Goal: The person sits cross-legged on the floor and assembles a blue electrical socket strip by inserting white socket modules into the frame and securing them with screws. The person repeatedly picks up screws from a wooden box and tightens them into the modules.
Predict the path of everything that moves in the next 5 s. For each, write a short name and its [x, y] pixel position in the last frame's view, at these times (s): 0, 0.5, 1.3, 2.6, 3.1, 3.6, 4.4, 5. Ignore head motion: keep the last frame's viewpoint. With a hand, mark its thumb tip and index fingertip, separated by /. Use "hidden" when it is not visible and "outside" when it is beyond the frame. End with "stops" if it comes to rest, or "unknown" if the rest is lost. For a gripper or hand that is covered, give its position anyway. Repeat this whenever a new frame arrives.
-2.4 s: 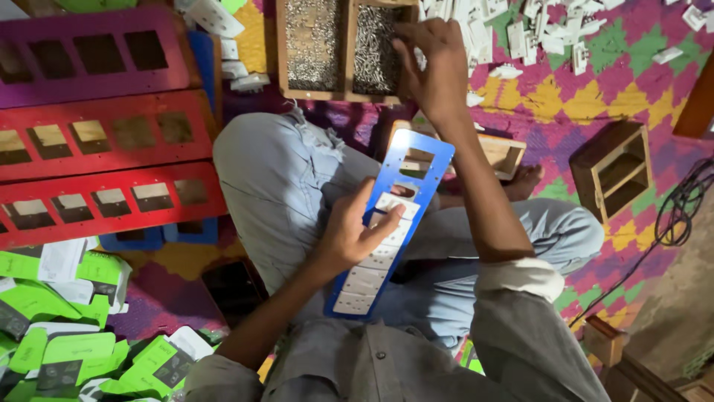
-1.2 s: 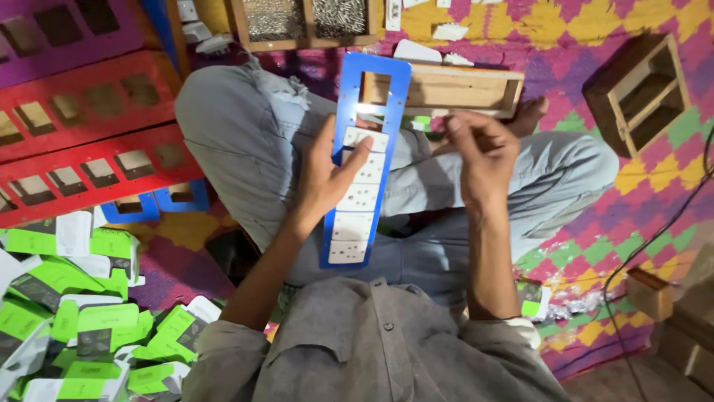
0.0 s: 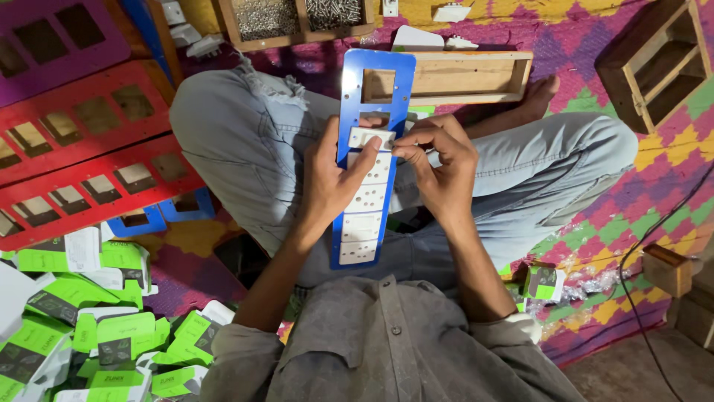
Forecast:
blue socket strip frame with white modules: [369, 160] [369, 158] [375, 166] [416, 29] outside outside outside outside
left hand: [376, 143]/[367, 126] [377, 141]/[370, 126] [344, 174]/[396, 152] [361, 142]/[362, 88] [334, 45]/[406, 48] [354, 33]/[415, 28] [366, 48]/[413, 53] [372, 46]/[417, 55]

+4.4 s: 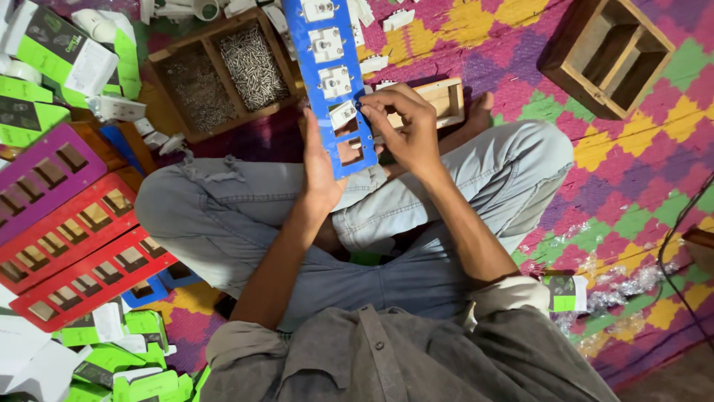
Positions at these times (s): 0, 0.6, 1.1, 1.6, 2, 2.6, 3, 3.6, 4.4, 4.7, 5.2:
left hand: [303, 112]/[353, 103] [307, 110]/[357, 104] [306, 111]/[357, 104] [303, 110]/[355, 104] [301, 110]/[353, 100] [292, 109]/[344, 94] [291, 110]/[343, 96] [294, 111]/[343, 97] [292, 108]/[342, 93] [293, 107]/[345, 96] [340, 119]/[316, 98]
right hand: [366, 110]/[365, 99] [369, 110]/[368, 101] [368, 108]/[369, 101] [365, 111]/[367, 101] [362, 117]/[369, 103] [358, 135]/[355, 112] [356, 134]/[356, 117] [358, 136]/[364, 114] [358, 139]/[357, 114] [358, 138]/[358, 114] [350, 161]/[350, 99]

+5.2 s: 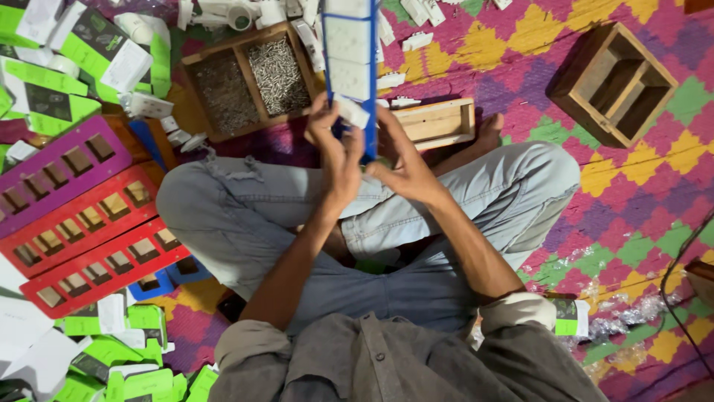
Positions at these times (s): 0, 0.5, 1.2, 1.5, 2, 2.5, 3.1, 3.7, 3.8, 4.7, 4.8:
blue socket strip frame with white modules: [350, 50] [341, 56] [273, 66] [120, 72] [160, 65] [224, 47] [325, 67] [325, 68] [325, 68] [325, 61] [322, 60]
left hand: [358, 128]/[337, 107] [370, 122]/[342, 91] [320, 125]/[273, 93] [213, 115]/[129, 112] [235, 108]/[162, 98] [277, 101]/[226, 78] [349, 127]/[315, 94] [344, 124]/[315, 95] [344, 125]/[316, 96] [343, 128]/[319, 101] [341, 130]/[316, 102]
right hand: [365, 168]/[369, 109] [385, 131]/[381, 99] [388, 125]/[381, 109] [345, 117]/[343, 107] [305, 81]/[304, 77] [353, 92]/[360, 89] [366, 131]/[370, 132] [356, 128]/[366, 120] [353, 129]/[369, 111] [354, 128]/[361, 116] [353, 129]/[361, 115]

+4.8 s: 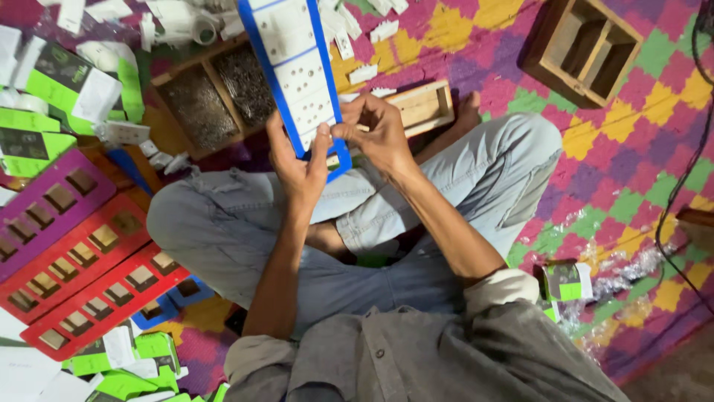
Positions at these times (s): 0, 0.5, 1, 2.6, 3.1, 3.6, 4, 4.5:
blue socket strip frame with white modules: [292, 61] [291, 57] [299, 59] [302, 152] [312, 159] [331, 150] [338, 146] [344, 145]
left hand: [322, 128]/[293, 104] [320, 123]/[289, 99] [326, 123]/[297, 97] [267, 139]/[322, 137] [272, 151]/[326, 139] [292, 134]/[348, 127] [303, 127]/[350, 115] [310, 126]/[361, 126]
right hand: [334, 126]/[340, 112] [331, 120]/[338, 113] [334, 112]/[338, 110] [493, 31]/[492, 30] unknown

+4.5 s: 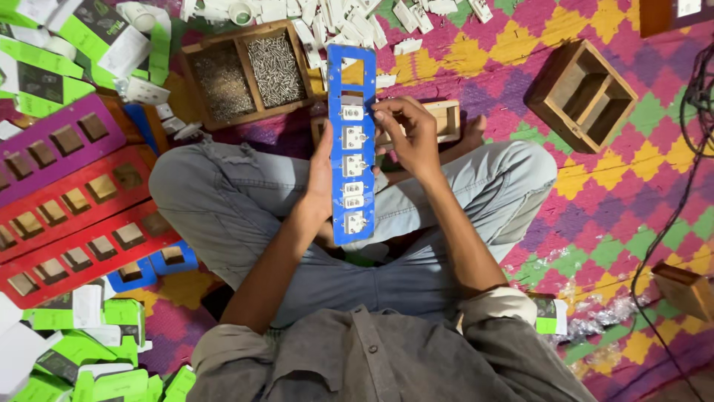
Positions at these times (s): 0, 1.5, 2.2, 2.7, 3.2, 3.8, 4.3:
blue socket strip frame with white modules: [353, 146] [357, 150] [345, 145] [344, 145] [342, 143] [340, 142] [349, 125]
left hand: [323, 122]/[371, 132] [328, 127]/[369, 140] [311, 124]/[362, 129] [309, 123]/[359, 127] [309, 122]/[360, 127] [307, 122]/[358, 126] [346, 138]/[321, 102]
right hand: [378, 115]/[374, 108] [368, 122]/[373, 114] [362, 137]/[366, 125] [365, 139]/[369, 122] [360, 137]/[367, 120] [360, 137]/[364, 113] [368, 128]/[367, 101]

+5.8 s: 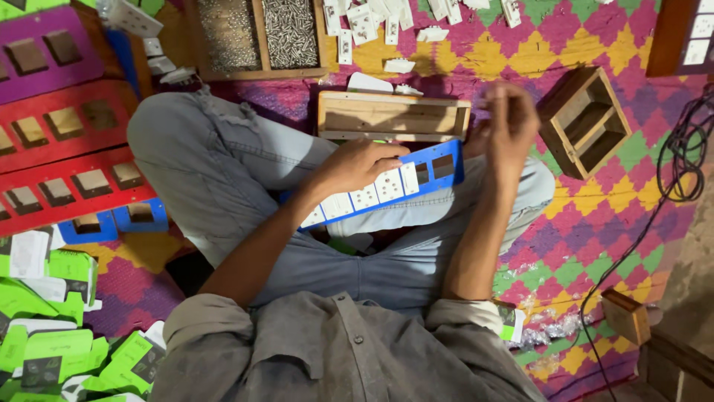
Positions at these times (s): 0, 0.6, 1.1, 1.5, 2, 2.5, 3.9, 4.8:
small white switch module: hidden [430, 38] [433, 81] [436, 131] [426, 172] [421, 170] [428, 189] hidden
left hand: [400, 165]/[407, 154] [401, 188]/[403, 154] [393, 208]/[403, 157] [395, 204]/[403, 156] [395, 205]/[403, 159] [391, 205]/[403, 153] [406, 214]/[407, 170] [407, 206]/[404, 163]
right hand: [496, 90]/[492, 86] [443, 40]/[432, 20] [441, 54]/[439, 47] [432, 145]/[432, 130] [428, 183]/[439, 173] [423, 177]/[448, 176] [424, 192]/[452, 139] [304, 55]/[304, 50]

